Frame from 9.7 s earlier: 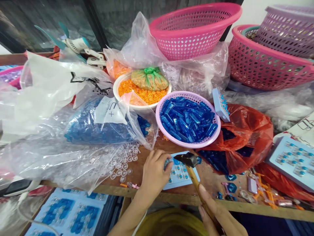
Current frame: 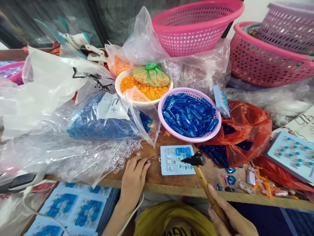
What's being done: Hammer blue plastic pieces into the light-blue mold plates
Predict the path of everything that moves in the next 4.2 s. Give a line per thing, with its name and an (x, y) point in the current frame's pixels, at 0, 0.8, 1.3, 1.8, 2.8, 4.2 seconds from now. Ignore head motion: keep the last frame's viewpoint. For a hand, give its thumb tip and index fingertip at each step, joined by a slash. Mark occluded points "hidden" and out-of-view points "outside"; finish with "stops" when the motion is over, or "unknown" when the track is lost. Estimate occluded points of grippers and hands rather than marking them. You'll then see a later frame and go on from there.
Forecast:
hammer with wooden handle: (203, 180) (203, 179) (204, 179) (205, 180) (196, 177) (214, 178)
left hand: (147, 163)/(148, 158) (152, 157)/(155, 156) (168, 160)/(169, 156) (180, 159)/(180, 157) (178, 158)/(179, 160) (181, 154)/(183, 152)

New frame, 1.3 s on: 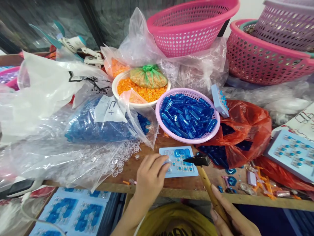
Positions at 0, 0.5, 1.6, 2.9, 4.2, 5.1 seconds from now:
hammer with wooden handle: (204, 181) (205, 182) (196, 179) (214, 180) (205, 176) (202, 173)
left hand: (167, 162)/(168, 159) (179, 161)/(179, 159) (177, 160)/(179, 162) (180, 156)/(183, 154) (179, 156)/(182, 156) (145, 158)/(147, 151)

